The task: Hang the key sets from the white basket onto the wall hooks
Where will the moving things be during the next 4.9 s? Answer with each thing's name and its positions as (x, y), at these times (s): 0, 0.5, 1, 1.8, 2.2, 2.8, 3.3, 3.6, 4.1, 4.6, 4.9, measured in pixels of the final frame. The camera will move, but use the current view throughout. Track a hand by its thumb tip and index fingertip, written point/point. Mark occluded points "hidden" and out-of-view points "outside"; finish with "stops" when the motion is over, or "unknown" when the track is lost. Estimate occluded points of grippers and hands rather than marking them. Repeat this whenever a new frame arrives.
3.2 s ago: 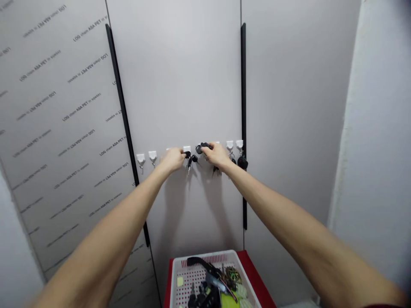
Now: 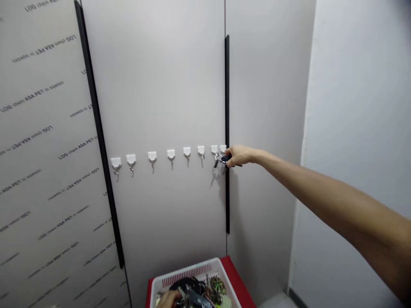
black car fob with braided strap: hidden hidden outside outside outside outside outside outside (197, 299) outside (188, 304)
black key with oval fob: (223, 160) (215, 141) (216, 285) hidden hidden hidden hidden hidden hidden hidden hidden
right hand: (230, 166)/(230, 165) (219, 146)/(221, 146) (221, 292)/(214, 283) (196, 179)/(193, 203) (189, 189)/(186, 212) (180, 222)/(183, 246) (193, 298)/(188, 289) (198, 295)/(193, 286) (208, 277)/(205, 272) (199, 306)/(194, 294) (198, 298)/(195, 292)

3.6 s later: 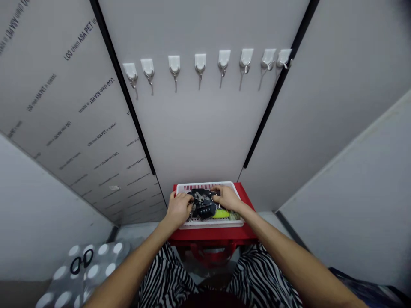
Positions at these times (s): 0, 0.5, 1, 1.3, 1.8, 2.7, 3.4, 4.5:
black car fob with braided strap: (205, 208) (212, 198) (207, 202) (205, 200) (208, 194) (142, 124) stops
left hand: (193, 205)/(195, 202) (206, 206)/(205, 205) (199, 196)/(199, 194) (198, 196)/(197, 194) (203, 193)/(205, 188) (128, 92)/(132, 101) (188, 181)/(190, 175) (206, 202)/(207, 193)
right hand: (214, 197)/(210, 192) (225, 188)/(223, 186) (215, 202)/(211, 195) (215, 198)/(212, 194) (205, 189)/(205, 185) (122, 85)/(130, 88) (206, 177)/(204, 176) (224, 191)/(224, 195)

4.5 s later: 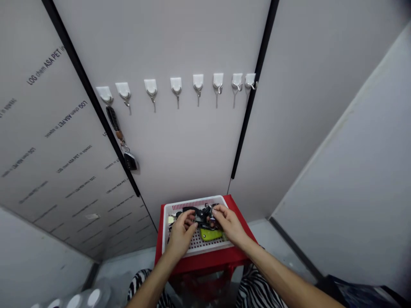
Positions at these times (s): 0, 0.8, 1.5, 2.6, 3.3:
lanyard key set with neon yellow tag: (210, 233) (207, 229) (205, 229) (205, 229) (207, 217)
left hand: (195, 225)/(195, 214) (188, 217)/(189, 214) (187, 216)/(187, 211) (197, 225)/(198, 214) (194, 208)/(202, 201)
right hand: (212, 211)/(212, 216) (204, 209)/(205, 211) (206, 209)/(207, 212) (208, 213)/(202, 209) (218, 201)/(215, 198)

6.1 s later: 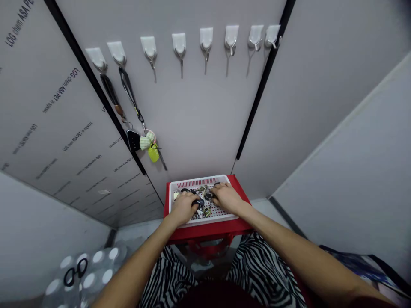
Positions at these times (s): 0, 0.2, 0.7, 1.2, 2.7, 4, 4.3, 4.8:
key set with olive green fob: (210, 196) (209, 195) (210, 194) (200, 172) (160, 99) stops
key set with metal clip: hidden hidden hidden hidden hidden (200, 191) (201, 184) (190, 184)
left hand: (198, 205)/(201, 200) (196, 204)/(199, 202) (197, 192)/(202, 180) (192, 166)/(193, 168) (172, 165)/(176, 161) (198, 201)/(198, 194) (198, 196)/(197, 187) (191, 179)/(194, 174)
right hand: (213, 199)/(210, 193) (212, 196)/(208, 189) (211, 184)/(205, 175) (199, 165)/(194, 160) (202, 158)/(200, 159) (206, 186)/(206, 187) (205, 182)/(204, 182) (202, 182)/(199, 180)

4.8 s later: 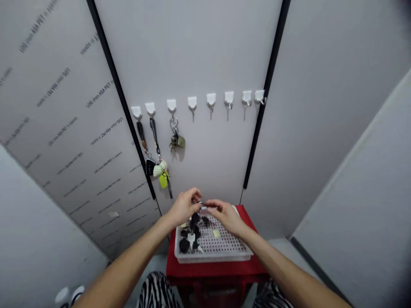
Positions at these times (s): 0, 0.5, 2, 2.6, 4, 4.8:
key set with metal clip: (198, 212) (195, 140) stops
bunch of black-headed keys: (191, 240) (191, 240) (195, 231) (212, 172) (211, 123) (211, 123)
black and silver keys on ring: hidden (200, 222) (200, 222) (200, 222) (200, 225) (219, 197)
left hand: (199, 207)/(202, 202) (190, 125)/(192, 121) (185, 229)/(194, 220) (204, 177)/(205, 169) (194, 225)/(197, 222) (215, 195)/(218, 193)
right hand: (209, 211)/(206, 209) (196, 125)/(193, 129) (199, 230)/(197, 233) (214, 165)/(212, 168) (204, 225)/(202, 223) (216, 188)/(213, 193)

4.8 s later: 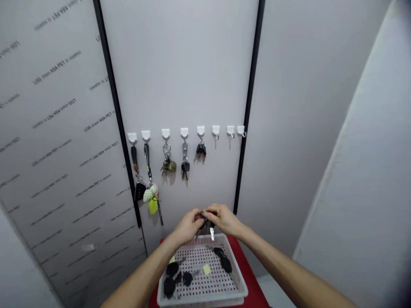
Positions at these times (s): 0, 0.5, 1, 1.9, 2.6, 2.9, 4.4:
black and silver keys on ring: (207, 224) (218, 153) (218, 149) stops
small set of black keys: (172, 277) (172, 277) (172, 277) (170, 277) (185, 265) (194, 242) (230, 150)
black key with oval fob: (223, 260) (223, 260) (223, 260) (223, 260) (218, 269) (211, 282) (211, 282)
left hand: (203, 221)/(206, 219) (214, 156)/(215, 148) (211, 166)/(212, 160) (167, 276)/(174, 267) (184, 256)/(184, 261) (195, 234)/(196, 237) (199, 259)/(202, 251)
right hand: (204, 214)/(201, 220) (220, 142)/(215, 145) (219, 139)/(217, 145) (189, 263)/(186, 262) (213, 260)/(206, 259) (198, 239)/(194, 238) (218, 243)/(214, 244)

